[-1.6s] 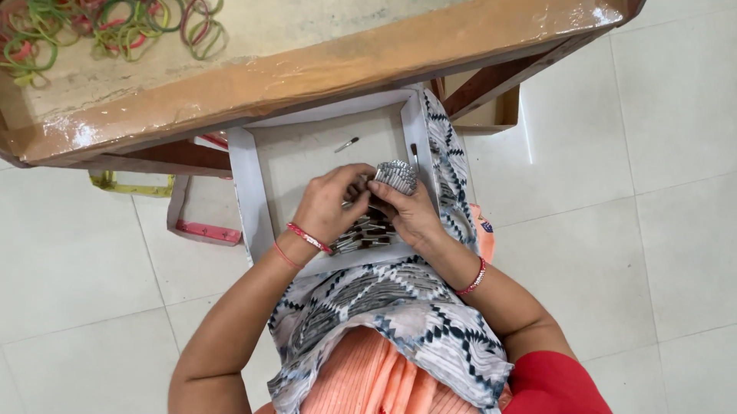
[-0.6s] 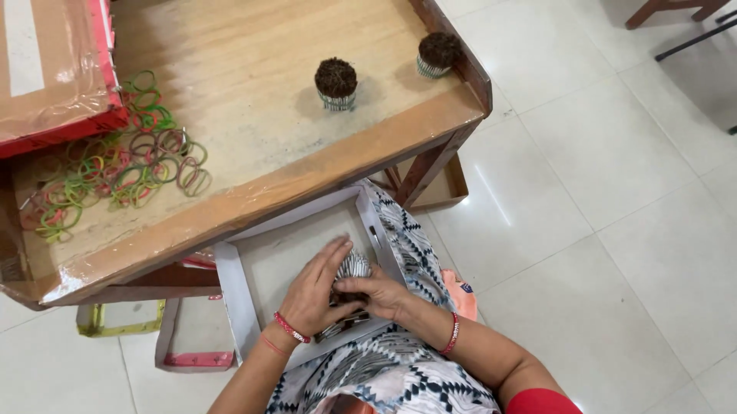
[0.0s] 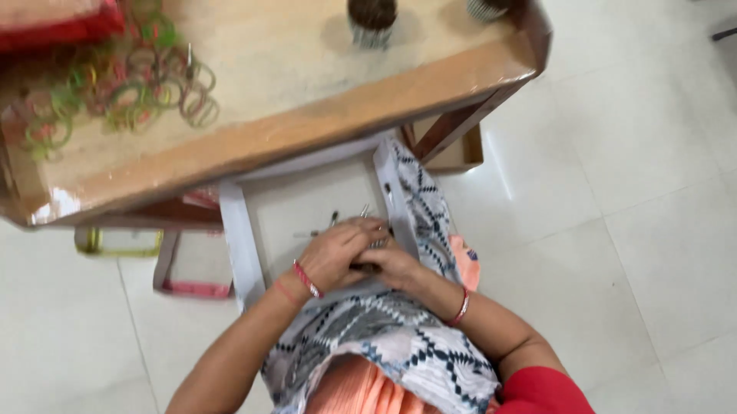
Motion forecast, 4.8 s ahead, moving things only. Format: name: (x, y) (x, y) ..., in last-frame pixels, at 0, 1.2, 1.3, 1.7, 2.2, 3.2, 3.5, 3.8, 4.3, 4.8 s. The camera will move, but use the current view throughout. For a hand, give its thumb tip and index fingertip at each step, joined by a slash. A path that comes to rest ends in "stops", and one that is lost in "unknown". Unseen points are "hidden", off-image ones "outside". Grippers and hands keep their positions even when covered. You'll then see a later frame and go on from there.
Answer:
bundle of metal-ferruled brush heads: (375, 243) (374, 218) (372, 221) (357, 242) (364, 225) (353, 237) (366, 250) (384, 217) (397, 204) (399, 206)
left hand: (372, 271)/(384, 235) (325, 261)/(321, 242) (323, 258)/(326, 240) (319, 244)/(320, 227) (329, 259)/(330, 247) (352, 274)/(343, 213) (361, 278)/(367, 235) (330, 205)/(332, 191) (359, 231)/(360, 219) (342, 242)/(343, 231)
right hand: (357, 258)/(348, 235) (358, 230)/(358, 217) (358, 231)/(358, 220) (348, 248)/(343, 242) (350, 233)/(346, 226) (343, 251)/(339, 234) (348, 263)/(341, 243) (368, 228)/(368, 217) (387, 211)/(384, 204) (385, 213)/(383, 205)

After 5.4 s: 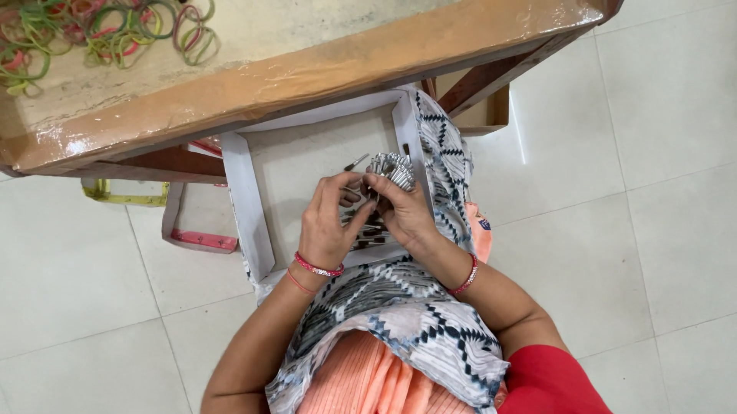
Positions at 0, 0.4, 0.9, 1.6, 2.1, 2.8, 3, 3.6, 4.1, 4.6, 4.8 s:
bundle of metal-ferruled brush heads: (390, 174) (395, 171) (387, 180) (397, 171) (377, 187) (379, 187) (377, 190) (376, 194) (386, 211) (382, 210) (438, 170)
left hand: (370, 201)/(356, 175) (368, 202)/(359, 185) (341, 178)/(335, 171) (363, 201)/(358, 193) (351, 202)/(348, 192) (361, 209)/(370, 181) (354, 205)/(365, 189) (376, 227)/(370, 169) (378, 243)/(400, 199) (382, 226)/(389, 193) (351, 171)/(347, 158)
right hand: (375, 180)/(375, 173) (382, 174)/(382, 167) (372, 185)/(370, 176) (385, 175)/(385, 164) (364, 202)/(361, 184) (361, 206)/(357, 187) (361, 207)/(355, 188) (361, 208)/(356, 189) (360, 225)/(354, 200) (371, 229)/(367, 209) (415, 178)/(423, 155)

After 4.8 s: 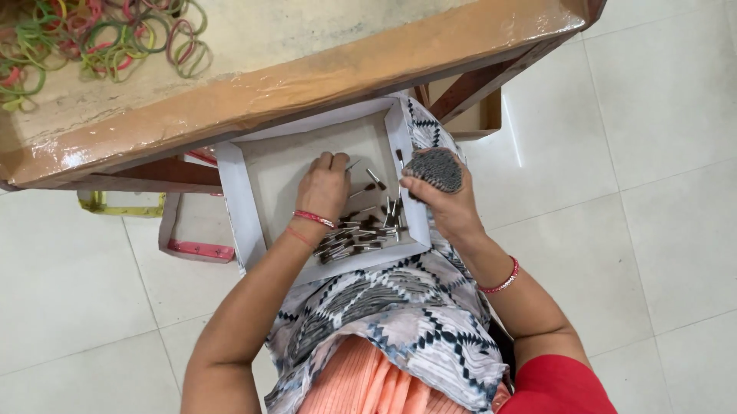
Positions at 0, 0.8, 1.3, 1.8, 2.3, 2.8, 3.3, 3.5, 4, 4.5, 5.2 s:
bundle of metal-ferruled brush heads: (434, 171) (418, 165) (448, 159) (428, 167) (449, 157) (407, 178) (419, 167) (414, 167) (414, 157) (395, 174) (397, 174)
left hand: (348, 175)/(344, 162) (384, 181)/(391, 155) (386, 202)/(403, 187) (395, 182)/(410, 168) (380, 218)/(394, 212) (399, 216)/(412, 148) (348, 163)/(341, 152) (350, 158)/(347, 145) (347, 172)/(351, 155) (373, 193)/(381, 177) (370, 187)/(374, 161)
right hand: (411, 180)/(419, 157) (398, 175)/(404, 157) (425, 166)/(432, 147) (417, 173)/(414, 163) (431, 165)/(430, 154) (387, 190)/(387, 168) (400, 178)/(402, 162) (394, 176)/(398, 160) (396, 162)/(399, 151) (385, 178)/(385, 161) (382, 188)/(378, 170)

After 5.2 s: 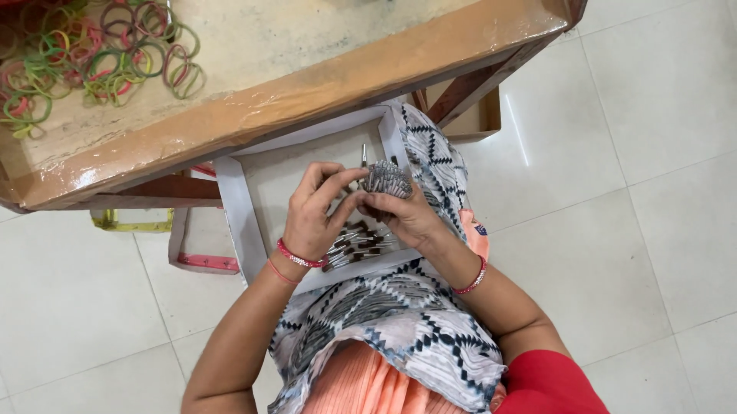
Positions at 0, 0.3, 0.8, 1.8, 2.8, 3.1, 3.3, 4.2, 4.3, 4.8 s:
bundle of metal-ferruled brush heads: (386, 183) (386, 190) (389, 219) (462, 167) (433, 171) (421, 172) (432, 169) (410, 174) stops
small brush head with metal ferrule: (394, 161) (394, 161) (394, 161) (415, 169) hidden hidden hidden hidden hidden hidden
left hand: (358, 197)/(361, 171) (375, 223)/(382, 171) (381, 249)/(398, 209) (395, 184)/(407, 174) (374, 191)/(377, 163) (379, 192)/(383, 172) (401, 196)/(405, 165) (378, 202)/(389, 163) (368, 203)/(373, 168) (353, 223)/(356, 204)
right hand: (372, 197)/(367, 179) (369, 204)/(365, 187) (367, 235)/(359, 206) (442, 173)/(447, 161) (412, 180)/(415, 167) (405, 182)/(413, 163) (413, 179)/(419, 162) (391, 186)/(397, 161) (389, 186)/(393, 165) (391, 189)/(394, 174)

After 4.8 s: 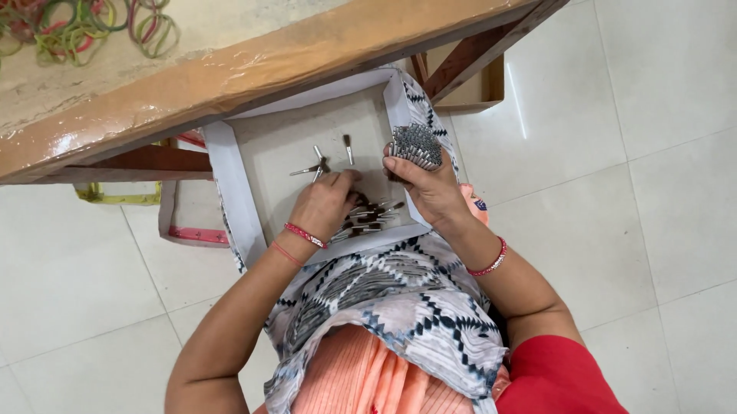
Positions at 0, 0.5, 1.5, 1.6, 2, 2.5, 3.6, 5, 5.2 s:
bundle of metal-ferruled brush heads: (416, 148) (386, 164) (395, 156) (394, 155) (394, 166) (396, 181) (410, 154) (399, 164) (399, 156)
left hand: (352, 197)/(355, 178) (364, 191)/(372, 177) (364, 182)/(367, 149) (372, 186)/(359, 134) (390, 209)/(395, 139) (392, 213)/(411, 161) (379, 179)/(384, 146) (372, 189)/(367, 168) (361, 192)/(359, 167)
right hand: (394, 162)/(397, 146) (382, 170)/(373, 166) (373, 168)/(376, 150) (378, 168)/(379, 148) (374, 178)/(372, 157) (371, 191)/(366, 170) (389, 166)/(400, 144) (377, 178)/(386, 155) (379, 166)/(384, 150)

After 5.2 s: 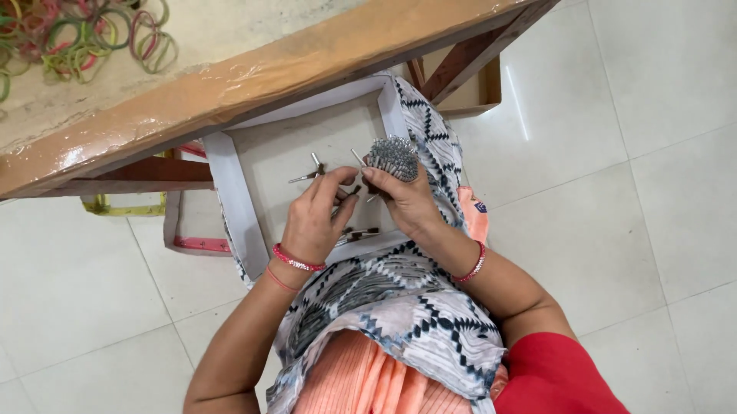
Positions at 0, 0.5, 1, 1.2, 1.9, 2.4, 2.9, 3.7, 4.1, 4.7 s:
bundle of metal-ferruled brush heads: (391, 161) (377, 172) (381, 171) (386, 176) (387, 202) (381, 232) (383, 180) (380, 177) (358, 188) (367, 183)
left hand: (355, 197)/(352, 172) (351, 202)/(360, 187) (380, 217)/(345, 135) (384, 219)/(374, 150) (380, 237)/(401, 189) (386, 265)/(395, 218) (321, 169)/(320, 154) (322, 191)/(319, 174) (345, 216)/(347, 199) (339, 196)/(336, 188)
right hand: (372, 172)/(376, 156) (376, 181)/(365, 176) (371, 190)/(367, 171) (372, 190)/(367, 170) (361, 217)/(356, 193) (371, 247)/(361, 229) (371, 190)/(369, 181) (366, 191)/(366, 178) (358, 191)/(350, 189) (355, 202)/(352, 178)

